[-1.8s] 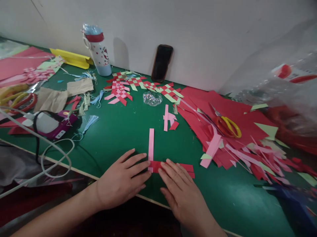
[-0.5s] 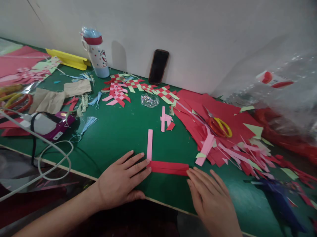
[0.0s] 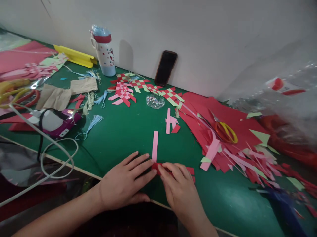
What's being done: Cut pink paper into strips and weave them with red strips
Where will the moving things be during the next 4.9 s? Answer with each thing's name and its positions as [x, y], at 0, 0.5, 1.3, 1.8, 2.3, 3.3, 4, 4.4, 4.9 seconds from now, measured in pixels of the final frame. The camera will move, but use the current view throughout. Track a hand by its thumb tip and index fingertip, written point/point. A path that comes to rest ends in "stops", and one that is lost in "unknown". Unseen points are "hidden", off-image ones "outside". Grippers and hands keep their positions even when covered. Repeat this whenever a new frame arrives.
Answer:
folded red paper strip: [158, 172] [158, 173] [159, 173] [172, 176] [174, 177] [167, 175] stops
left hand: [150, 199]/[156, 172] [149, 197]/[155, 174] [149, 195]/[155, 174] [149, 193]/[155, 175] [148, 194]/[155, 173] [145, 192]/[157, 176] [145, 191]/[157, 176] [147, 194]/[156, 173] [149, 207]/[156, 172]
right hand: [165, 175]/[157, 166] [165, 174]/[156, 165] [162, 174]/[156, 164] [189, 180]/[184, 170] [203, 184]/[199, 173] [175, 175]/[169, 167] [174, 175]/[168, 169] [177, 173]/[170, 168] [175, 129]/[163, 128]

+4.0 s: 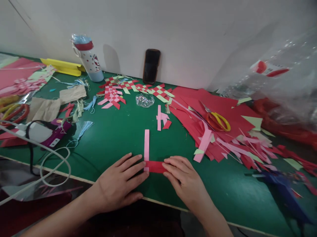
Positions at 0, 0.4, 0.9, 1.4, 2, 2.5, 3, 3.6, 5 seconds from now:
folded pink paper strip: [159, 118] [159, 118] [158, 117] [161, 118] [166, 122] [158, 136] [161, 140] [155, 134] [160, 138]
left hand: [139, 190]/[149, 173] [141, 192]/[149, 170] [142, 204]/[148, 169] [143, 201]/[147, 168] stops
right hand: [167, 170]/[160, 164] [168, 168]/[162, 163] [165, 125]/[154, 125] [160, 124]/[157, 126] [165, 120]/[166, 123] [152, 128]/[156, 135] [150, 125]/[154, 132] [149, 128]/[150, 132] [150, 130]/[152, 131]

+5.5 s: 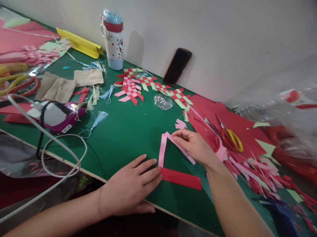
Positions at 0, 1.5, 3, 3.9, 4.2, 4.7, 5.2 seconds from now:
folded pink paper strip: [181, 148] [191, 144] stops
folded red paper strip: hidden hidden [217, 144] [193, 165] [189, 173] [182, 168] [175, 163]
left hand: [157, 212]/[163, 176] [156, 211]/[163, 177] [155, 212]/[163, 178] [154, 213]/[163, 170] [158, 217]/[167, 174] [158, 218]/[164, 176] [159, 222]/[164, 175]
right hand: [172, 137]/[171, 138] [205, 135]/[201, 130] [222, 128]/[225, 128] [187, 179]/[180, 180] [193, 175]/[190, 178] [187, 168]/[184, 170] [180, 161]/[177, 166]

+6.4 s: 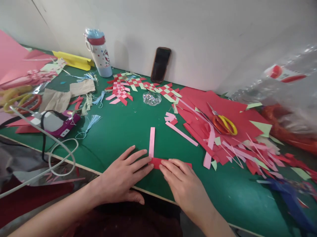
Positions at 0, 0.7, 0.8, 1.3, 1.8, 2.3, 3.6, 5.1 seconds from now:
folded pink paper strip: [152, 145] [152, 145] [152, 145] [153, 146] [153, 149] [153, 149] [153, 149] [151, 160]
folded red paper strip: [159, 161] [159, 161] [159, 161] [166, 165] [171, 173] [170, 172] [170, 172] [154, 184]
folded red paper strip: [157, 167] [157, 167] [157, 167] [164, 170] [170, 179] [169, 178] [169, 178] [152, 192]
folded pink paper strip: [181, 134] [181, 134] [181, 134] [181, 134] [181, 134] [176, 130] [171, 136] [172, 138]
left hand: [145, 207]/[154, 166] [141, 208]/[155, 168] [141, 208]/[154, 168] [141, 208]/[155, 169] [137, 202]/[150, 171] [138, 190]/[151, 169] [139, 191]/[149, 171] [138, 194]/[147, 184]
right hand: [167, 175]/[157, 167] [168, 176]/[158, 167] [168, 177]/[159, 167] [174, 180]/[165, 173] [186, 162]/[178, 156] [174, 128]/[177, 132] [171, 128]/[170, 129] [158, 200]/[154, 187]

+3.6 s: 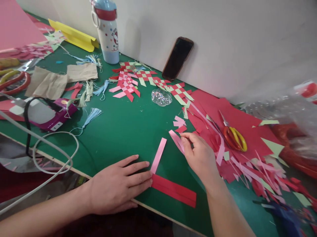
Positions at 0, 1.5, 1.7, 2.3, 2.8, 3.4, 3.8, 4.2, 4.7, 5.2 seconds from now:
folded pink paper strip: [158, 157] [155, 170] [153, 175] [153, 172] [156, 169] [147, 159] [147, 156] stops
folded red paper strip: [174, 186] [155, 198] [156, 207] [163, 188] [168, 188] [170, 190] [167, 188] [151, 181] [147, 182] [161, 184]
folded red paper strip: [173, 194] [152, 207] [153, 215] [163, 199] [168, 195] [169, 217] [148, 194] [149, 193] [145, 190] [155, 190]
left hand: [139, 206]/[152, 184] [138, 210]/[149, 199] [140, 210]/[149, 207] [146, 190]/[155, 184] [149, 180]/[154, 187] [142, 195]/[146, 188] [138, 189]/[143, 186] [131, 203]/[143, 188] [130, 201]/[142, 186] [130, 202]/[142, 184]
right hand: [182, 137]/[180, 137] [159, 219]/[156, 204] [175, 227]/[158, 217] [167, 199]/[166, 189] [183, 191]/[181, 194] [210, 197]/[198, 175] [154, 202]/[148, 187] [152, 195]/[148, 183] [149, 185]/[146, 178] [169, 174]/[164, 167]

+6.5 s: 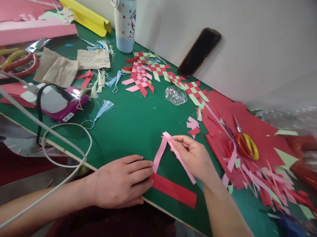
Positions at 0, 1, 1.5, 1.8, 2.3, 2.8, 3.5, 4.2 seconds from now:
folded pink paper strip: [180, 158] [172, 158] [175, 161] [179, 174] [176, 138] [203, 126] stops
folded red paper strip: [216, 153] [216, 153] [216, 153] [216, 153] [216, 153] [215, 152] [213, 150] [182, 148]
right hand: [172, 141]/[168, 140] [173, 142]/[171, 146] [176, 154]/[174, 161] [180, 169]/[181, 178] [181, 139]/[178, 144] [214, 126]/[213, 117] [216, 152]/[219, 155] [181, 138]/[178, 141]

